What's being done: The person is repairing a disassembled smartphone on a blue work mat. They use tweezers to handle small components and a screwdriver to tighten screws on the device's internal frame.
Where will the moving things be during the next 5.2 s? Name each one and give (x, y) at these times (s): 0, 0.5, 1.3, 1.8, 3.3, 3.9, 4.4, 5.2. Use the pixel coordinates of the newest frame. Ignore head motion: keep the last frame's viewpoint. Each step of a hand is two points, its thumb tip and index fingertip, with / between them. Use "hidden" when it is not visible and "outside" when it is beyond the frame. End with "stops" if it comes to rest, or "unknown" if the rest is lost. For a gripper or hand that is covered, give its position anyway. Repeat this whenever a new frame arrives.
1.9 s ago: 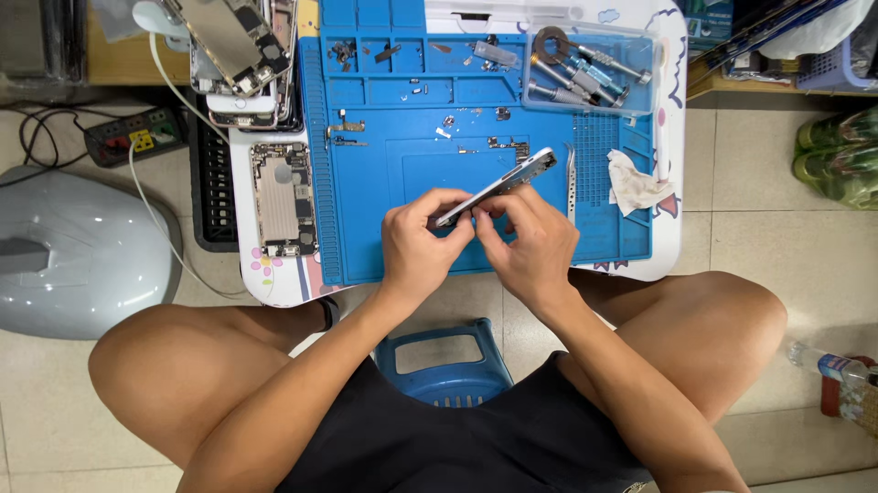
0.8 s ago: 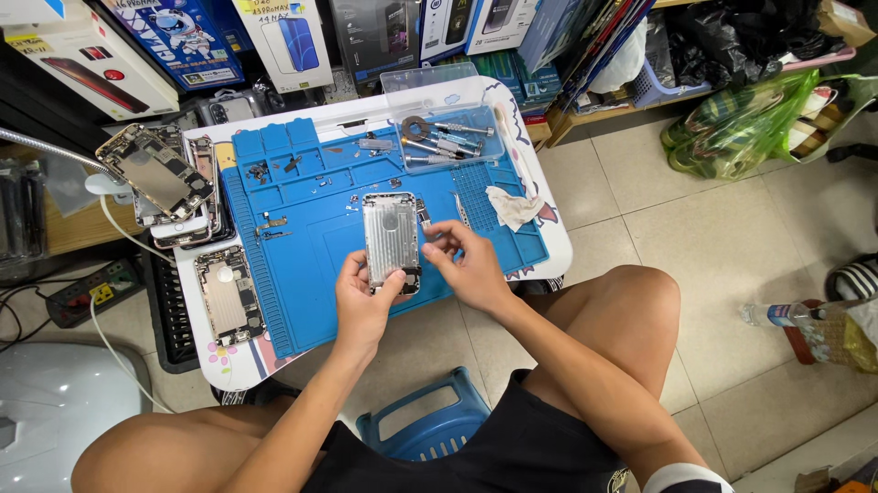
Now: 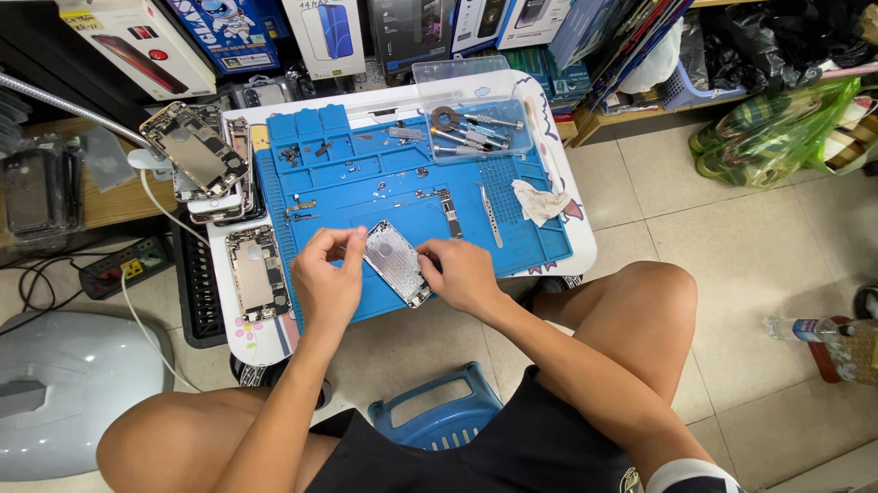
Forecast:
silver phone rear housing: (399, 264) (401, 266) (418, 278) (449, 262) (428, 274) (411, 269) (409, 260) (408, 250)
left hand: (362, 229)/(364, 237) (412, 241)/(400, 266) (428, 301)/(429, 264) (464, 280)/(463, 237) (433, 261)/(433, 242) (411, 261)/(411, 239) (407, 251)/(409, 239) (412, 242)/(408, 232)
right hand: (424, 257)/(417, 255) (482, 224)/(491, 232) (484, 240)/(493, 235) (467, 263)/(479, 284) (459, 256)/(467, 279) (431, 257)/(444, 270) (459, 226)/(450, 228) (478, 220)/(495, 221)

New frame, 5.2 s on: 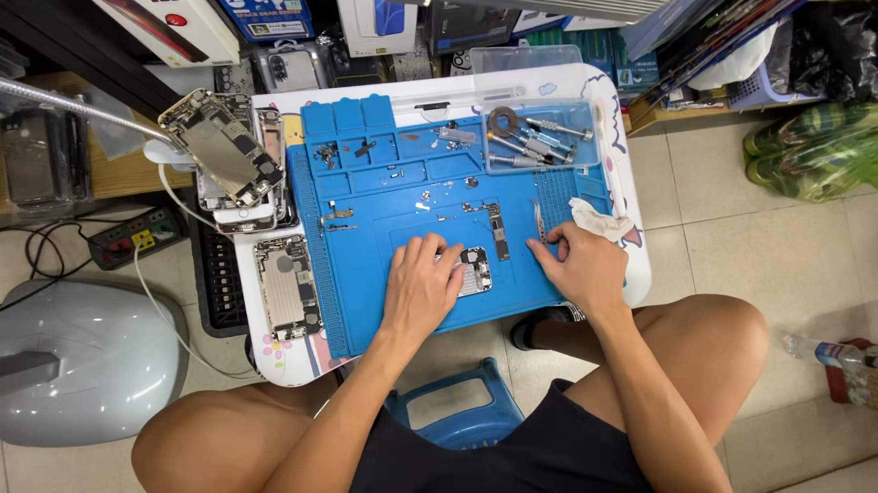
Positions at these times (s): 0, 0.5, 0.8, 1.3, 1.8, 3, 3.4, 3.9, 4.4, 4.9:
curved metal tweezers: (540, 223) (540, 227) (542, 241) (558, 213) (524, 225) (518, 222) (549, 266) (555, 244) (527, 233) (515, 246)
phone logic board: (498, 231) (498, 231) (498, 231) (498, 231) (498, 231) (510, 237) (510, 269) (505, 261) (471, 231) (464, 231)
left hand: (462, 265)/(457, 253) (454, 276)/(453, 274) (469, 265)/(467, 271) (438, 226)/(437, 247) (429, 249)/(413, 212) (446, 247)/(430, 208) (485, 268)/(502, 238) (493, 265)/(517, 270) (485, 249)/(487, 231) (479, 245)/(482, 227)
right hand: (533, 244)/(552, 246) (544, 242)/(557, 248) (538, 248)/(553, 252) (552, 224)/(545, 214) (514, 256)/(496, 201) (516, 255)/(512, 213) (539, 268)/(531, 267) (519, 257)/(525, 240) (534, 237)/(519, 230) (509, 249)/(503, 240)

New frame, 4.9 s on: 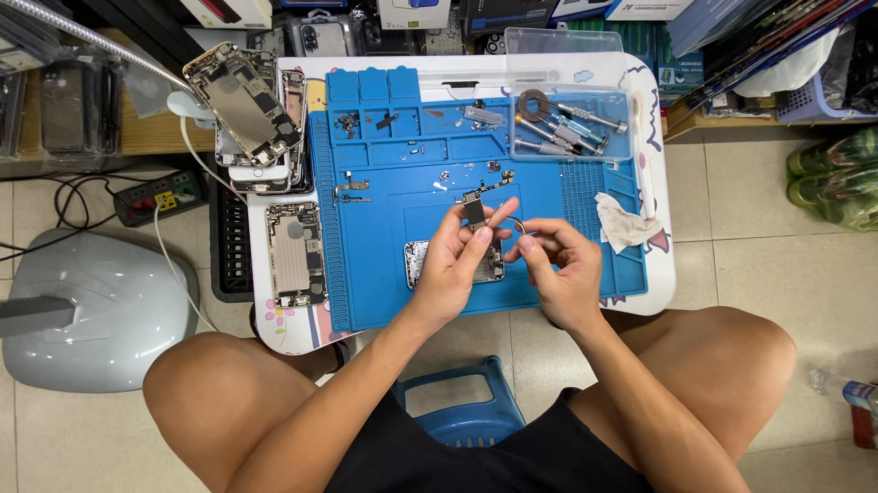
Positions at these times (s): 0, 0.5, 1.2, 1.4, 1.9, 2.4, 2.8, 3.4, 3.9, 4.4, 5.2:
curved metal tweezers: (528, 236) (518, 238) (509, 243) (509, 244) (510, 245) (511, 244) (512, 244) (513, 239) (510, 239) (509, 240) (506, 245)
phone logic board: (476, 214) (480, 218) (482, 219) (483, 221) (482, 220) (478, 221) (480, 224) (479, 228) (478, 232) stops
left hand: (491, 229)/(496, 211) (493, 235)/(494, 213) (480, 234)/(500, 225) (489, 236)/(509, 226) (492, 232)/(513, 229) (484, 232)/(502, 230) (485, 231)/(501, 234) (484, 232)/(496, 242) (485, 232)/(493, 248) (487, 231)/(485, 262) (481, 231)/(482, 260)
right hand: (521, 238)/(516, 228) (507, 240)/(502, 234) (501, 241)/(497, 237) (501, 242)/(495, 238) (501, 242)/(495, 240) (501, 240)/(496, 236) (504, 239)/(499, 238) (506, 239)/(500, 238) (504, 240)/(498, 239) stops

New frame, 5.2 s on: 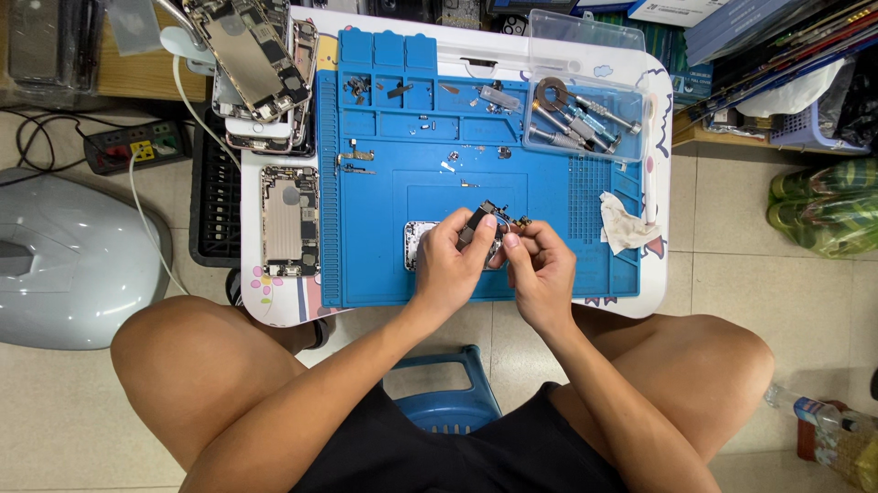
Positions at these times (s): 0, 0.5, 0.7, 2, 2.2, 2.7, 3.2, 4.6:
curved metal tweezers: (510, 236) (509, 235) (509, 233) (499, 239) (500, 239) (504, 232) (494, 234) (501, 220)
left hand: (489, 218)/(485, 248) (491, 220)/(491, 251) (493, 222)/(491, 251) (480, 226)/(487, 219) (479, 226)/(488, 223) (481, 216)/(486, 217) (471, 218)/(476, 219) (487, 215)/(487, 198)
right hand: (507, 235)/(502, 231) (505, 236)/(500, 233) (506, 236)/(501, 233) (496, 239)/(486, 243) (498, 236)/(487, 235) (501, 231)/(496, 244) (489, 234)/(484, 245) (498, 221)/(487, 221)

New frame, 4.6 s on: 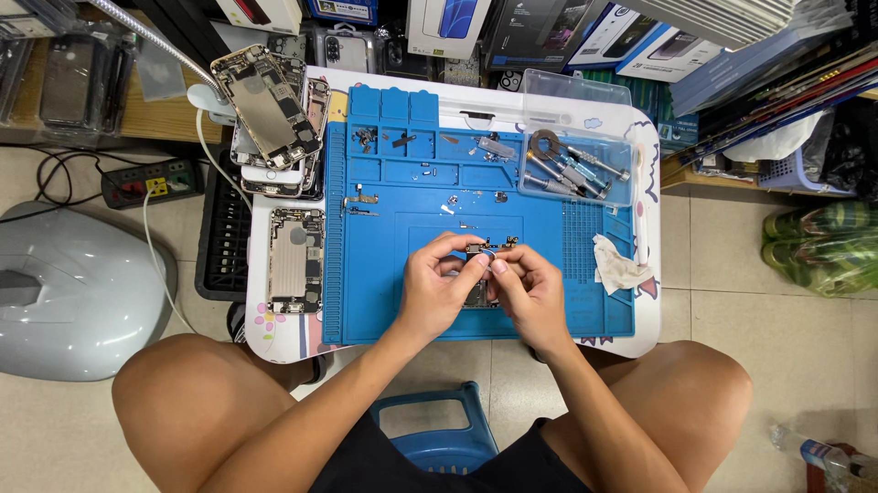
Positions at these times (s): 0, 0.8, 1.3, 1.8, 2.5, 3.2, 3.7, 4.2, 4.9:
left hand: (485, 257)/(486, 241) (484, 259)/(485, 241) (484, 260)/(484, 242) (483, 257)/(485, 244) (478, 263)/(482, 257) (483, 264)/(486, 252) (485, 260)/(491, 250) (482, 264)/(488, 260) (481, 268)/(483, 254)
right hand: (496, 262)/(486, 262) (496, 264)/(485, 260) (493, 265)/(483, 259) (492, 266)/(481, 262) (491, 273)/(481, 272) (495, 270)/(487, 269) (500, 271)/(492, 270) (494, 277)/(487, 284) (493, 273)/(482, 267)

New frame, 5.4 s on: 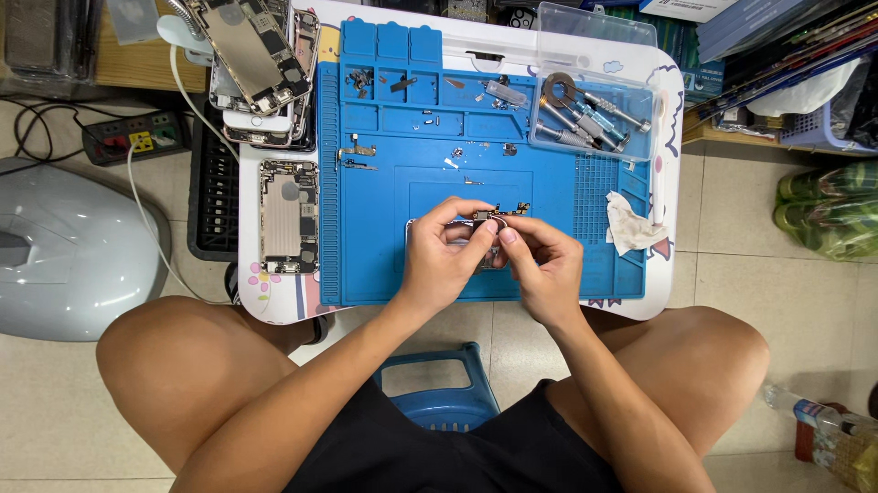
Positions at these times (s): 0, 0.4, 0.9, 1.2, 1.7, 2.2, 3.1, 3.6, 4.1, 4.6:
curved metal tweezers: (508, 231) (507, 230) (506, 237) (506, 237) (518, 230) (573, 242) (562, 201) (510, 188) (496, 187) (497, 192)
phone logic board: (483, 219) (480, 220) (474, 229) (473, 232) (476, 219) (485, 235) (472, 242) (439, 216) (421, 217) (417, 213)
left hand: (492, 225)/(495, 208) (493, 224)/(496, 208) (488, 221)/(495, 214) (489, 223)/(496, 218) (492, 219)/(498, 211) (498, 225)/(498, 216) (482, 228)/(480, 212) (443, 190)/(438, 176) (428, 197)/(412, 173) (417, 184)/(405, 172)
right hand: (503, 231)/(494, 218) (502, 232)/(495, 221) (503, 235)/(494, 226) (502, 238)/(491, 230) (516, 231)/(506, 225) (569, 235)/(559, 222) (558, 200)/(550, 186) (513, 193)/(505, 188) (494, 185)/(492, 187) (497, 193)/(492, 193)

